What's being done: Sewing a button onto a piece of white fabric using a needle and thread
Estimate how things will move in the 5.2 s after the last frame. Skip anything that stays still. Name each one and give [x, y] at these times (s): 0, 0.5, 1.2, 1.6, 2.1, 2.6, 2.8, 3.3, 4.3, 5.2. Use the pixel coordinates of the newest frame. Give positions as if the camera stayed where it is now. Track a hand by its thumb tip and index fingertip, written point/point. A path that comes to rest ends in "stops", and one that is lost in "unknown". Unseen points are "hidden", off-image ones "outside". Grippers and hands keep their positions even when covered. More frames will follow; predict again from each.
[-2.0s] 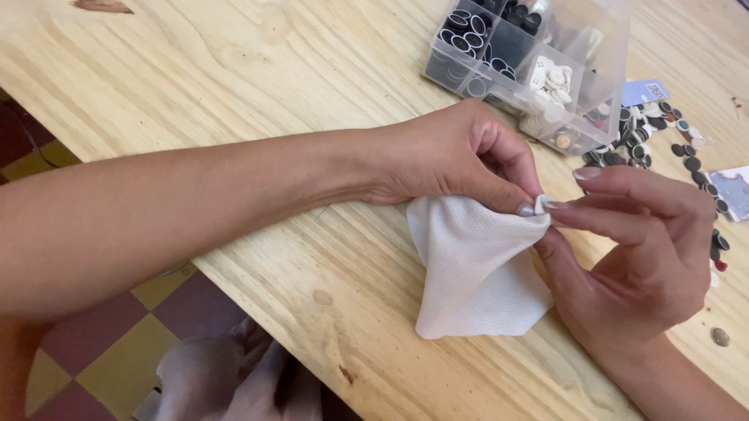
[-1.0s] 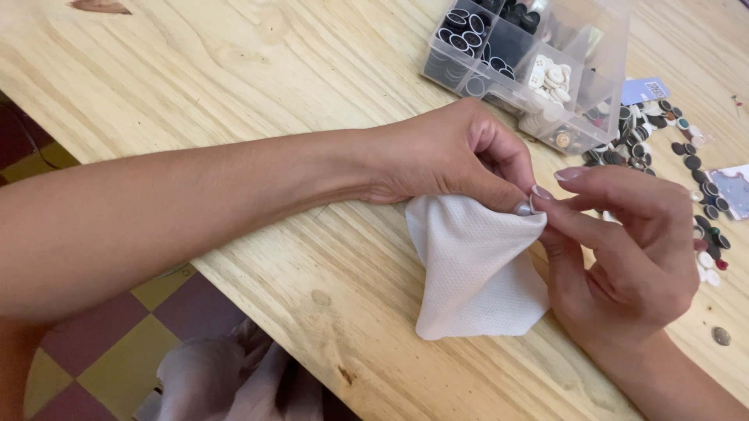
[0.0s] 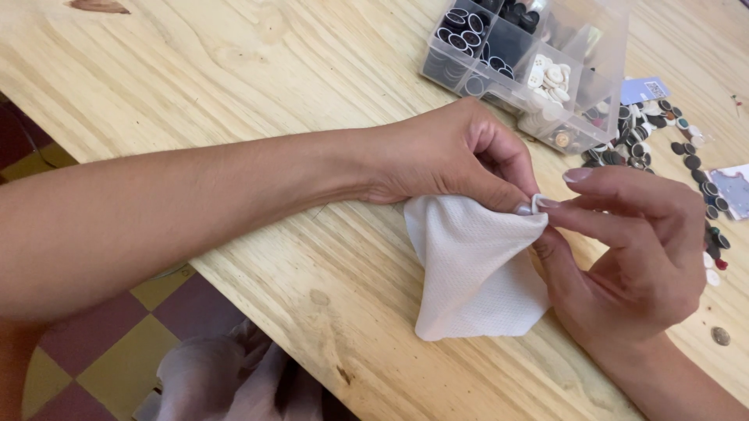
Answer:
right hand: [540, 208]/[558, 207] [543, 212]/[565, 199] [530, 213]/[564, 200] [565, 192]/[545, 196] [539, 203]/[553, 206] [539, 214]/[560, 192] [521, 206]/[558, 207] [557, 205]/[552, 200] [557, 202]/[550, 189] [553, 192]/[537, 186]

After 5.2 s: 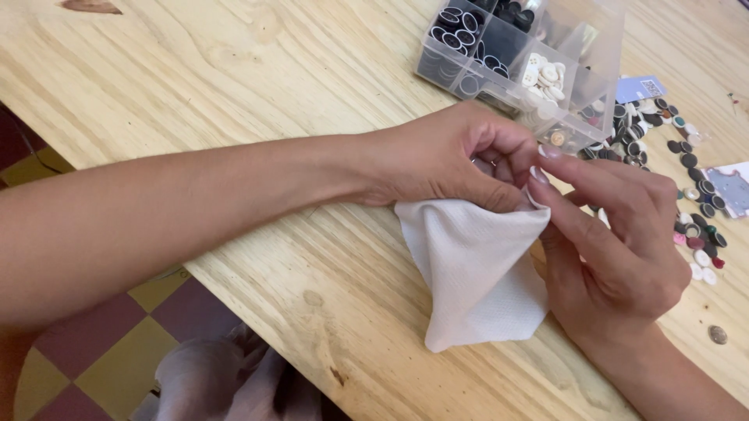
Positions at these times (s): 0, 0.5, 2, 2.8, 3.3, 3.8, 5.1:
white fabric piece: [474, 269] [485, 264] [512, 273] [506, 272] [501, 274] [501, 270] [514, 261]
left hand: [534, 211]/[523, 198] [535, 197]/[537, 190] [535, 206]/[510, 201] [542, 215]/[528, 207] [541, 216]/[518, 213] [528, 203]/[534, 210] [526, 191]/[516, 208]
right hand: [547, 190]/[531, 184] [550, 184]/[554, 179] [518, 190]/[538, 184] [538, 193]/[550, 200] [536, 195]/[552, 201] [537, 184]/[561, 197] [538, 182]/[550, 177]

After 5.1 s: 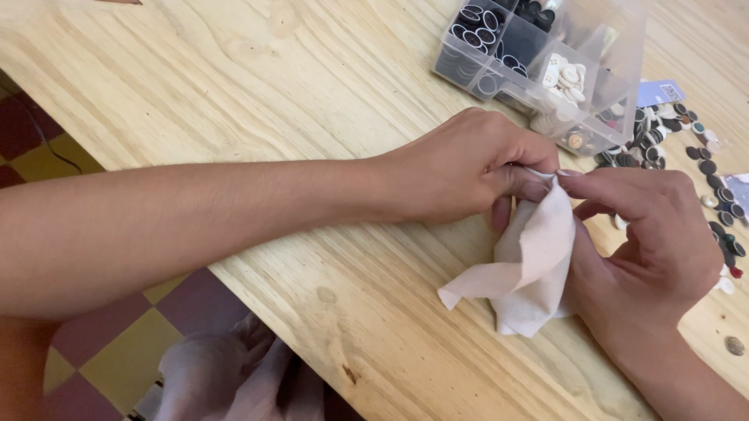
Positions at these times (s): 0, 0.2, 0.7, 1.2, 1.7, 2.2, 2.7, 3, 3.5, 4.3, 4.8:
white fabric piece: [530, 262] [522, 265] [536, 259] [530, 263] [530, 269] [539, 266] [538, 266] [543, 273] [546, 279] [545, 280] [543, 271]
left hand: [545, 191]/[535, 208] [543, 194]/[539, 201] [535, 187]/[540, 200] [525, 195]/[528, 198] [562, 197]/[520, 201] [539, 202]/[537, 204] [525, 191]/[540, 209] [535, 199]/[534, 206] [560, 225]/[544, 209] [535, 234]/[545, 164] [549, 210]/[550, 161]
right hand: [557, 183]/[570, 177] [550, 186]/[566, 182] [574, 184]/[573, 175] [548, 194]/[559, 180] [549, 184]/[566, 184] [549, 190]/[558, 191] [540, 196]/[553, 193] [539, 197]/[552, 194] [536, 201]/[557, 192] [529, 207]/[545, 189] [532, 202]/[555, 186]

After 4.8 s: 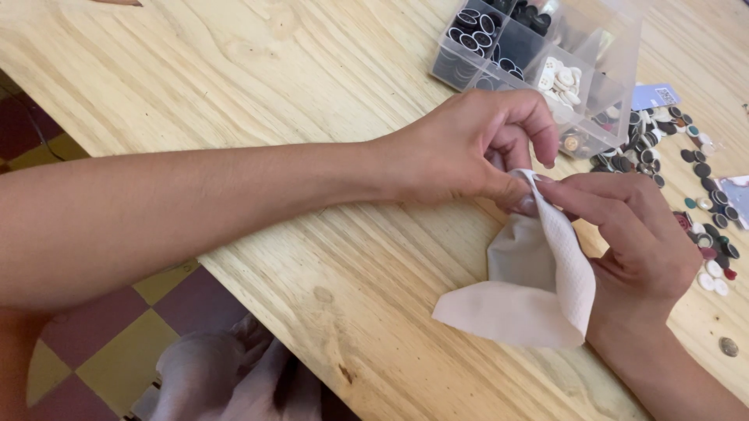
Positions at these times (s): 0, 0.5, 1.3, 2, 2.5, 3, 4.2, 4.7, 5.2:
left hand: [545, 211]/[545, 163] [540, 218]/[532, 164] [533, 206]/[551, 164] [546, 203]/[526, 191] [551, 209]/[531, 205] [548, 203]/[531, 202] [548, 212]/[532, 212] [550, 208]/[538, 207] [551, 202]/[528, 205]
right hand: [528, 203]/[550, 187] [520, 200]/[544, 188] [523, 203]/[543, 191] [535, 193]/[554, 186] [535, 194]/[553, 182] [542, 193]/[558, 182] [559, 183]/[568, 193] [540, 205]/[609, 176] [558, 190]/[578, 185]

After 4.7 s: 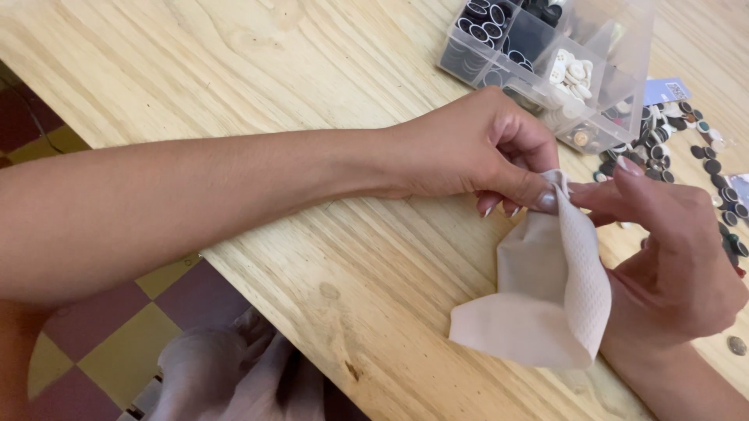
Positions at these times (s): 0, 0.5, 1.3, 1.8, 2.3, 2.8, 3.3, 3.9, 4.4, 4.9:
white fabric piece: [551, 281] [550, 274] [553, 272] [551, 271] [552, 263] [553, 272] [550, 271] [553, 273] [553, 270] [553, 261]
left hand: [562, 205]/[549, 203] [564, 199]/[539, 202] [563, 202]/[546, 189] [560, 204]/[548, 204] [561, 199]/[551, 197] [543, 203]/[540, 206] [548, 204]/[543, 206] [547, 203]/[537, 207] [569, 202]/[563, 206] [559, 191]/[548, 199]
right hand: [551, 201]/[624, 172] [570, 187]/[592, 182] [568, 182]/[590, 188] [571, 198]/[582, 191] [564, 186]/[596, 181] [569, 200]/[570, 193] [570, 198]/[571, 196] [582, 200]/[581, 186] [564, 193]/[603, 198] [571, 194]/[578, 174]

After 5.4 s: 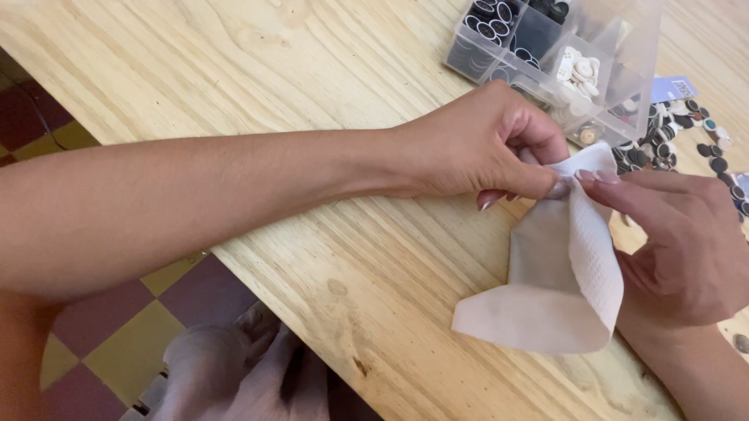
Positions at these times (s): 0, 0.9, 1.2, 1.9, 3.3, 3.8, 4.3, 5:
left hand: [561, 192]/[567, 198] [569, 191]/[570, 197] [580, 185]/[553, 189] [577, 192]/[550, 192] [581, 187]/[553, 182] [581, 189]/[537, 181] [582, 191]/[543, 183] [578, 201]/[561, 195]
right hand: [560, 204]/[593, 176] [572, 184]/[614, 179] [597, 163]/[595, 156] [599, 171]/[607, 167] [578, 178]/[590, 160] [590, 174]/[591, 167] [585, 172]/[597, 163] [568, 179]/[612, 181]

